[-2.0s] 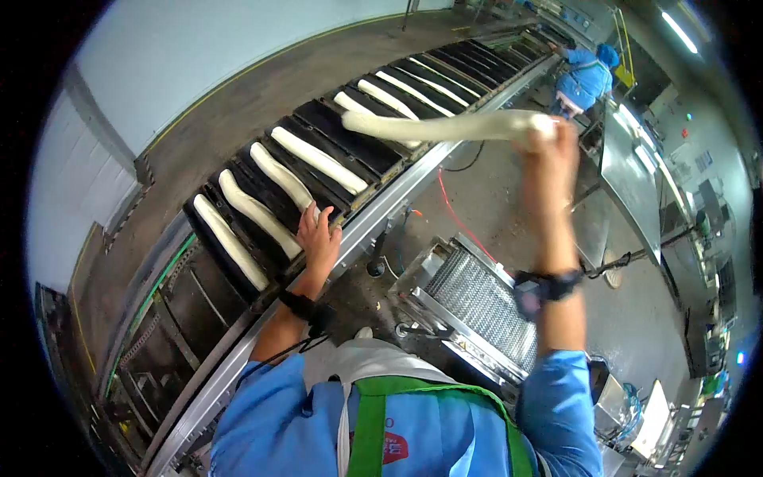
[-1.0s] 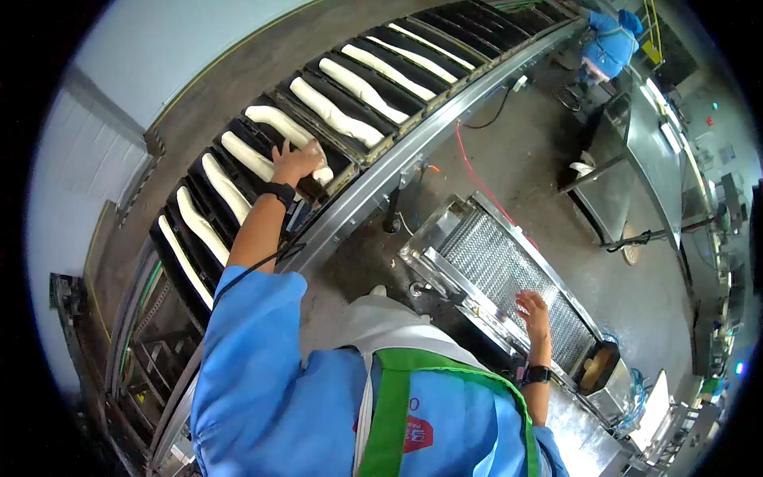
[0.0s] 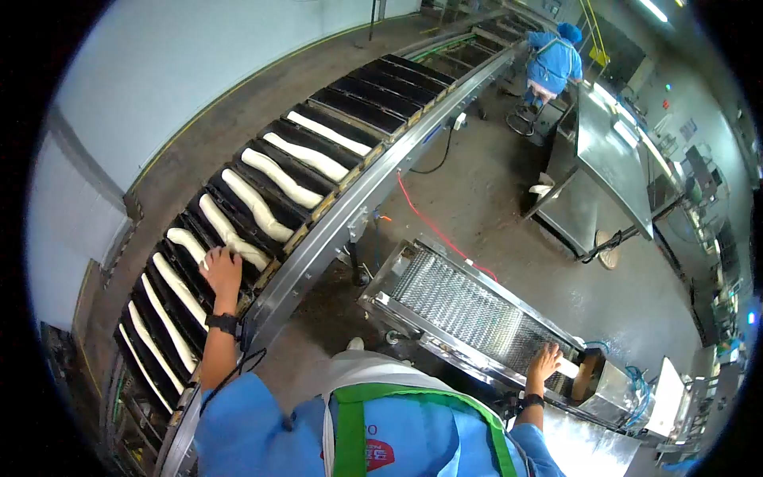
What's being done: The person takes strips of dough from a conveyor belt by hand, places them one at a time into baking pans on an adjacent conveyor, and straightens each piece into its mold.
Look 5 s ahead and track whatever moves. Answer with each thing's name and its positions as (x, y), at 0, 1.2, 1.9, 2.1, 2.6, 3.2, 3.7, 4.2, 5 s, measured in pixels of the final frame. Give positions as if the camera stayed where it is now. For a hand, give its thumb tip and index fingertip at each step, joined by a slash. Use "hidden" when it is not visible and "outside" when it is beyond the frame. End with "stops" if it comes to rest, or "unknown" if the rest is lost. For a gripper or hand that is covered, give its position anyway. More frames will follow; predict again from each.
white dough strip: (195, 253) (219, 234) hidden hidden hidden hidden hidden hidden hidden
white dough strip: (568, 368) (360, 100) (348, 115) (339, 117) (317, 133) (318, 136) (328, 129) (349, 122) (349, 120)
white dough strip: hidden hidden (583, 293) (586, 290) (579, 270) (416, 91) (356, 125) stops
black five-slot baking pan: (384, 93) (384, 93) (388, 94) (382, 96) (362, 109) (351, 115) (363, 110) (385, 104) (384, 104)
left hand: (235, 255)/(227, 249) (375, 151)/(368, 138) (371, 135)/(365, 134) (360, 147)/(356, 141) (351, 157)/(342, 160) (357, 156)/(351, 159) (366, 149)/(361, 153) (384, 143)/(378, 148) (385, 143)/(379, 146)
right hand: (541, 353)/(547, 345) (432, 143)/(426, 130) (560, 300)/(566, 290) (565, 286)/(568, 277) (576, 246)/(581, 244) (457, 81)/(458, 75) (466, 200)/(466, 186) (539, 295)/(545, 287) (537, 282)/(543, 277)

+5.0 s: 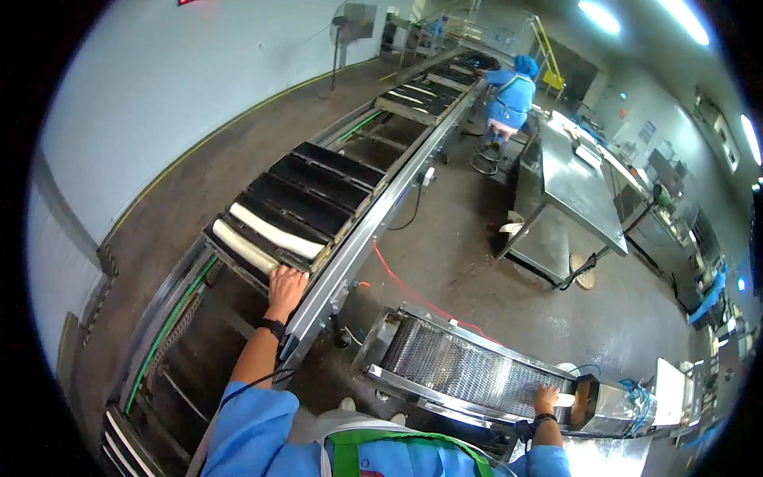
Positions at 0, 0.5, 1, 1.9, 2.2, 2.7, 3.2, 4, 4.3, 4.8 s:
white dough strip: (247, 249) (240, 254) (236, 251) (253, 255) (248, 263) (233, 267) (229, 266) (204, 275) stops
white dough strip: (275, 234) (275, 234) (275, 234) (275, 234) (275, 234) (275, 234) (275, 234) (234, 245) (222, 252) (222, 252)
white dough strip: (564, 401) (535, 323) (296, 219) (296, 219) (296, 219) (296, 219) (296, 219) (296, 219) (296, 219) (273, 221)
white dough strip: hidden hidden hidden (572, 402) (571, 401) (542, 282) (309, 199) stops
white dough strip: hidden hidden hidden hidden hidden hidden hidden (592, 386) (596, 363) (603, 305)
black five-slot baking pan: (298, 212) (287, 216) (285, 216) (306, 209) (304, 218) (290, 226) (285, 226) (272, 227) stops
left hand: (306, 275)/(299, 279) (301, 277)/(295, 283) (297, 279)/(292, 284) (301, 277)/(293, 277) (298, 289)/(292, 290) (292, 300)/(284, 302) (287, 301)/(280, 304) (311, 257)/(306, 257) (346, 265)/(348, 259) (332, 230)/(334, 222)
right hand: (536, 394)/(542, 385) (604, 288)/(606, 278) (377, 203)/(377, 195) (550, 407)/(555, 397) (545, 399)/(554, 389) (630, 254)/(621, 246) (375, 231)/(380, 224) (558, 391)/(563, 380) (582, 384)/(583, 377) (629, 290)/(628, 287)

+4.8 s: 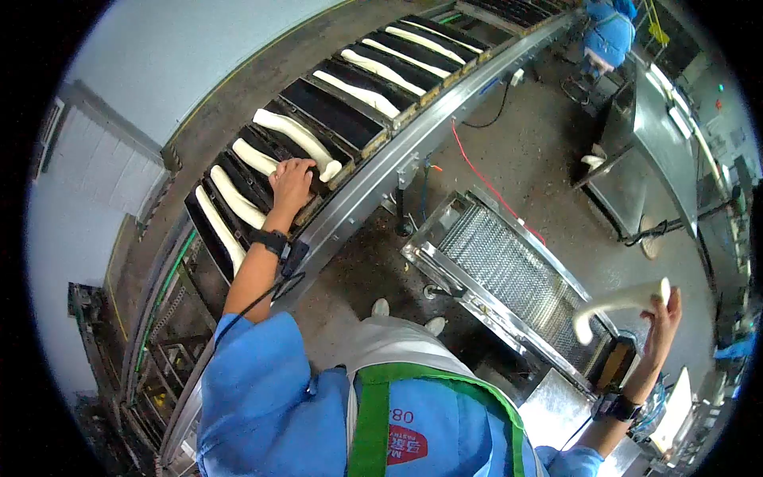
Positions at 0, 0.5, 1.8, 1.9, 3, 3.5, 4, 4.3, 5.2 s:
white dough strip: (299, 138) (292, 133) (293, 141) (293, 146) (239, 180) (239, 180) hidden hidden hidden
white dough strip: (618, 299) (347, 68) (262, 158) (262, 158) (262, 158) (262, 158) (262, 158) hidden hidden
white dough strip: hidden hidden hidden (655, 226) (676, 236) (656, 82) outside (475, 14) (459, 21)
black five-slot baking pan: hidden (515, 3) (515, 3) (515, 3) (515, 3) (515, 3) (515, 3) (515, 3) (491, 15)
left hand: (309, 174)/(311, 164) (308, 151)/(305, 133) (320, 147)/(310, 137) (317, 150)/(311, 148) (518, 78)/(516, 79) (485, 62)/(485, 63) (483, 60)/(483, 61) (482, 52)/(480, 47) (477, 38)/(469, 31)
right hand: (655, 295)/(658, 286) (392, 87)/(399, 69) (517, 155)/(513, 149) (532, 159)/(528, 153) (641, 228)/(642, 219) (680, 98)/(681, 99) (542, 8)/(544, 8) (563, 95)/(565, 88) (639, 218)/(644, 215)

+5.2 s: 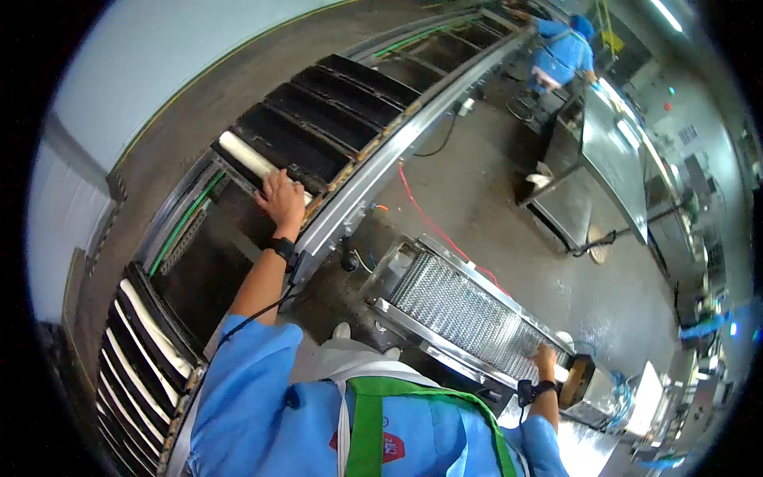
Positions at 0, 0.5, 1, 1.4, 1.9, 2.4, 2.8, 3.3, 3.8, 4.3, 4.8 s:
white dough strip: (262, 167) (258, 169) (256, 168) (265, 162) (257, 162) (234, 200) (223, 207) (230, 194) (236, 190) (253, 187) (251, 193)
white dough strip: (560, 373) (538, 250) (300, 143) (300, 143) (295, 142) (267, 173) stops
white dough strip: hidden hidden hidden hidden (561, 378) (557, 374) (566, 350) (386, 114) (298, 144) stops
black five-slot baking pan: (316, 129) (306, 132) (303, 133) (319, 130) (327, 127) (301, 155) (282, 159) (278, 149) (291, 150) (321, 143) (311, 147)
left hand: (294, 184)/(283, 171) (294, 186)/(284, 173) (293, 186)/(283, 174) (305, 180)/(301, 164) (316, 167)/(322, 151) (260, 219)/(252, 204) (254, 227)/(241, 214) (265, 216)/(255, 203) (269, 212)/(260, 200) (279, 199)/(272, 192) (278, 205)/(272, 197)
right hand: (534, 353)/(540, 345) (650, 258)/(649, 242) (375, 204)/(374, 183) (500, 309)/(504, 298) (533, 375)/(551, 359) (531, 364)/(537, 355) (591, 317)/(597, 308) (504, 106)/(497, 97) (438, 245)/(437, 231) (508, 387)/(520, 372) (526, 364)/(531, 357)

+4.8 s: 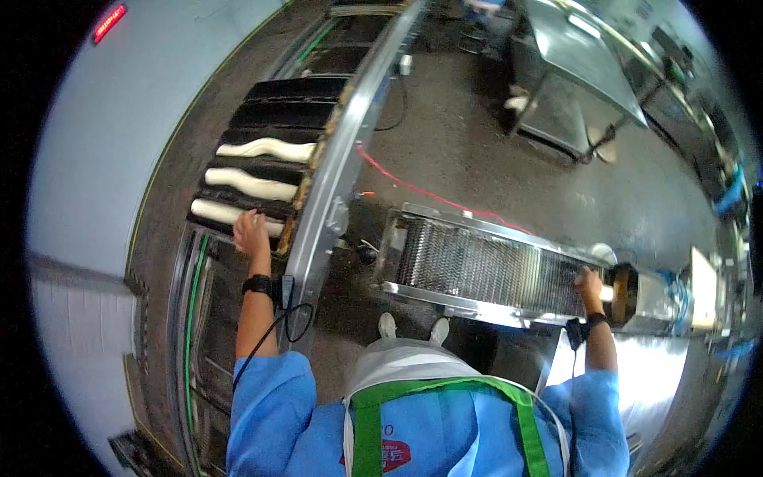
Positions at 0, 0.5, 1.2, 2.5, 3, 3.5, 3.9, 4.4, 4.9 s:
white dough strip: (235, 217) (222, 231) (225, 226) (230, 229) (204, 216) (200, 200) (200, 200) hidden hidden
white dough strip: (250, 184) (250, 184) (250, 184) (250, 184) (250, 184) (223, 182) (222, 176) (222, 176) hidden
white dough strip: (603, 292) (513, 120) (271, 130) stops
white dough strip: hidden hidden hidden (593, 250) (361, 48) (283, 103) stops
black five-slot baking pan: (268, 153) (248, 166) (260, 162) (271, 171) (247, 160) (249, 151) stops
left hand: (262, 216)/(255, 212) (252, 234)/(245, 231) (253, 232)/(245, 227) (253, 243)/(249, 241) (229, 237)/(228, 237) (245, 191)/(241, 185) (347, 106)/(343, 98) (350, 122)/(341, 104) (328, 126)/(316, 103)
right hand: (583, 278)/(586, 269) (635, 80)/(622, 71) (459, 218)/(455, 209) (592, 264)/(599, 252) (453, 18)/(456, 17) (386, 132)/(382, 125) (530, 209)/(536, 196) (573, 259)/(575, 258) (590, 252)/(588, 260)

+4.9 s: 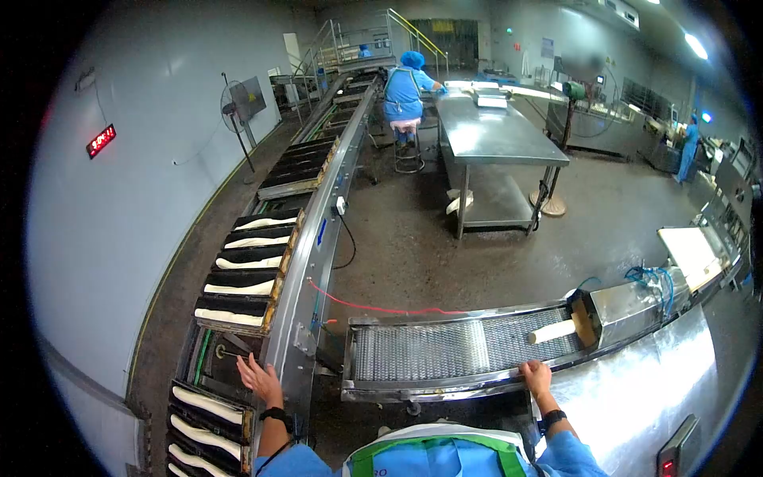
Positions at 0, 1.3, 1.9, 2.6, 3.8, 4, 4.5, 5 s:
white dough strip: (553, 332) (553, 332) (465, 343) (270, 262) (237, 273) (236, 270) (238, 270) (246, 268)
white dough strip: hidden hidden (552, 332) hidden (478, 293) (421, 249) (269, 219) (262, 259)
black five-slot baking pan: (298, 167) (298, 167) (298, 167) (298, 167) (263, 250) (261, 248) (262, 249) (269, 248)
left hand: (266, 366)/(249, 353) (218, 439)/(176, 408) (264, 333)/(254, 317) (238, 364)/(227, 355) (269, 280)/(268, 280) (267, 280)/(266, 280) (271, 278)/(270, 279) (274, 278)/(272, 279)
right hand: (523, 364)/(526, 368) (516, 360)/(517, 364) (498, 349)/(490, 329) (270, 262)/(272, 256) (458, 299)/(454, 288) (426, 238)/(428, 225) (283, 208)/(284, 206) (429, 275)/(423, 262)

